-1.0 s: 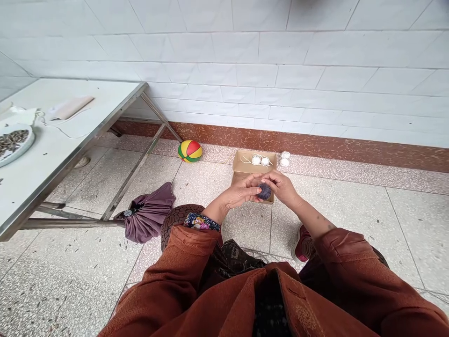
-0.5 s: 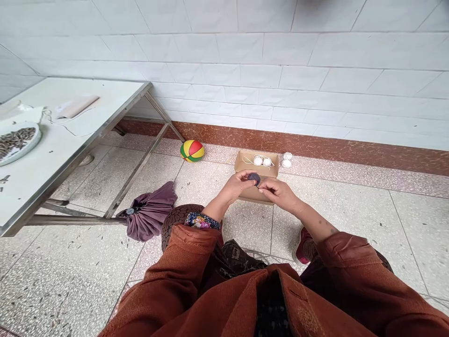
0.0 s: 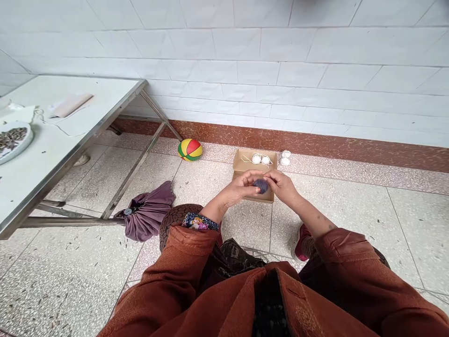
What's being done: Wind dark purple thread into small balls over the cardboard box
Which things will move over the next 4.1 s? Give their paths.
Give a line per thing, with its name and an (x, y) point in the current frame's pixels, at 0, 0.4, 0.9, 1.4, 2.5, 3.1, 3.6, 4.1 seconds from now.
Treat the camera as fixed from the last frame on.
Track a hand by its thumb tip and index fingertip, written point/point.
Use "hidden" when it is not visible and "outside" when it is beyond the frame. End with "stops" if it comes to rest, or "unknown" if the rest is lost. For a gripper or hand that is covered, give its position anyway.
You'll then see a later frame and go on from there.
dark purple thread ball: (261, 186) (254, 177) (256, 183) (263, 188) (263, 188) (258, 184) (253, 176) (264, 186)
left hand: (261, 191)/(263, 174) (254, 178)/(254, 173) (262, 188)/(263, 177) (263, 191)/(263, 183) (263, 194)/(262, 183) (262, 191)/(258, 180) (255, 179)/(250, 172) (263, 191)/(262, 181)
right hand: (264, 178)/(262, 182) (260, 186)/(257, 188) (261, 184)/(259, 186) (264, 176)/(264, 180) (266, 176)/(266, 180) (262, 184)/(261, 187) (256, 191)/(255, 195) (267, 172)/(266, 176)

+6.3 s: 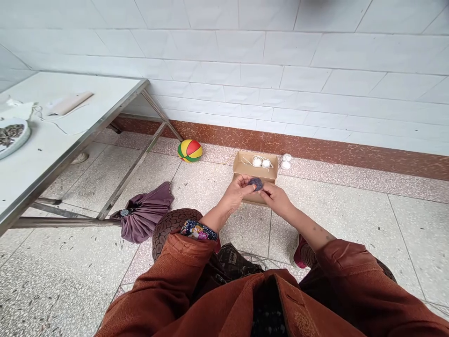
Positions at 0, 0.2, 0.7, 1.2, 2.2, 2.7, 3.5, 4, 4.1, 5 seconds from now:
dark purple thread ball: (256, 184) (252, 183) (262, 188) (255, 185) (262, 192) (256, 183) (256, 184) (263, 192) (264, 193) (256, 186)
left hand: (257, 186)/(252, 180) (256, 186)/(250, 180) (262, 193)/(260, 181) (259, 191)/(254, 183) (264, 197)/(261, 187) (257, 187)/(252, 180) (259, 186)/(256, 183) (264, 193)/(262, 184) (263, 193)/(263, 181) (260, 193)/(255, 180)
right hand: (258, 192)/(257, 196) (254, 198)/(253, 201) (264, 185)/(261, 187) (258, 195)/(256, 197) (268, 181)/(266, 184) (257, 195)/(256, 199) (259, 192)/(257, 195) (267, 182)/(263, 184) (266, 181)/(264, 183) (263, 190)/(262, 192)

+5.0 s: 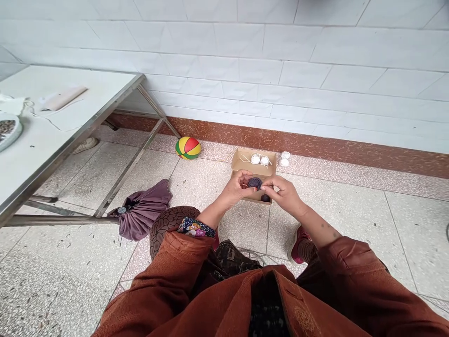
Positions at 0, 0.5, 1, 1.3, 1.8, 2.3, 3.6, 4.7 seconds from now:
dark purple thread ball: (255, 183) (264, 191) (252, 179) (264, 190) (247, 172) (266, 189) (253, 179) (261, 191)
left hand: (258, 191)/(253, 177) (262, 195)/(263, 185) (254, 185)/(252, 174) (262, 197)/(263, 179) (249, 177)/(246, 167) (262, 195)/(265, 174) (254, 185)/(253, 174) (261, 198)/(261, 178)
right hand: (262, 187)/(261, 190) (264, 180)/(264, 184) (257, 195)/(254, 198) (267, 179)/(266, 184) (251, 204)/(249, 206) (266, 180)/(264, 185) (255, 202)/(255, 206) (264, 182)/(263, 186)

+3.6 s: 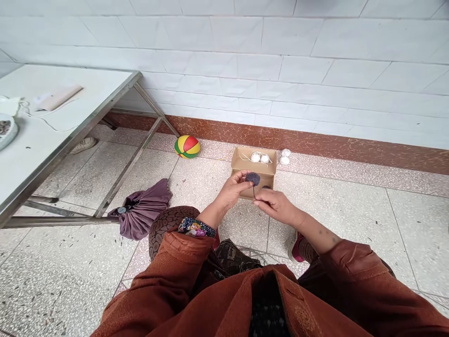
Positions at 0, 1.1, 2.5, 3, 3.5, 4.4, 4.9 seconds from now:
dark purple thread ball: (253, 179) (260, 191) (253, 181) (263, 190) (251, 179) (261, 182) (258, 180)
left hand: (254, 185)/(253, 174) (261, 198)/(260, 177) (254, 186)/(255, 175) (261, 195)/(264, 175) (254, 180)/(250, 175) (263, 184)/(262, 174) (259, 181)/(260, 171)
right hand: (255, 202)/(255, 206) (264, 182)/(263, 186) (257, 194)/(257, 198) (263, 181)/(265, 187) (256, 194)/(255, 197) (269, 176)/(269, 181) (266, 179)/(265, 183)

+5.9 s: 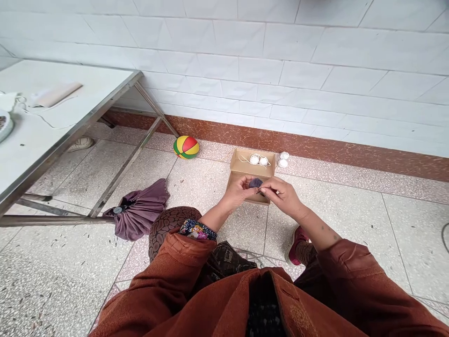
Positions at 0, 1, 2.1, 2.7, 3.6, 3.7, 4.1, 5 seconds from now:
dark purple thread ball: (256, 184) (257, 181) (260, 192) (255, 181) (263, 192) (264, 191) (252, 180) (252, 180)
left hand: (261, 190)/(258, 182) (257, 185)/(256, 177) (264, 199)/(261, 182) (254, 184)/(255, 177) (263, 201)/(262, 181) (263, 201)/(261, 181) (253, 186)/(248, 174) (254, 187)/(248, 175)
right hand: (262, 189)/(259, 192) (262, 195)/(259, 197) (260, 188)/(261, 187) (263, 184)/(262, 187) (267, 179)/(265, 183) (267, 179)/(265, 183) (251, 203)/(250, 206) (254, 198)/(255, 203)

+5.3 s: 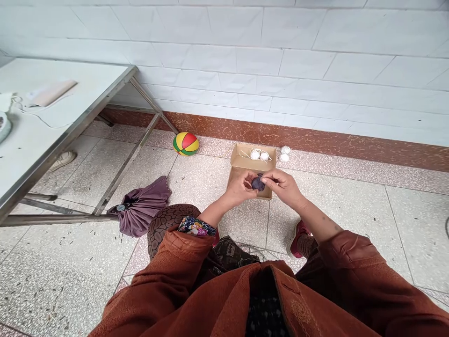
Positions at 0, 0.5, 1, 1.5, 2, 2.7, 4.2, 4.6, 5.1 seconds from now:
left hand: (259, 192)/(256, 180) (255, 184)/(249, 170) (262, 197)/(262, 176) (257, 184)/(254, 172) (264, 193)/(266, 179) (257, 187)/(265, 175) (254, 183)/(256, 170) (257, 187)/(258, 175) (253, 183)/(256, 172)
right hand: (262, 180)/(261, 184) (252, 196)/(251, 199) (266, 174)/(264, 180) (256, 190)/(257, 195) (266, 175)/(267, 179) (266, 180)/(265, 184) (260, 186)/(259, 191) stops

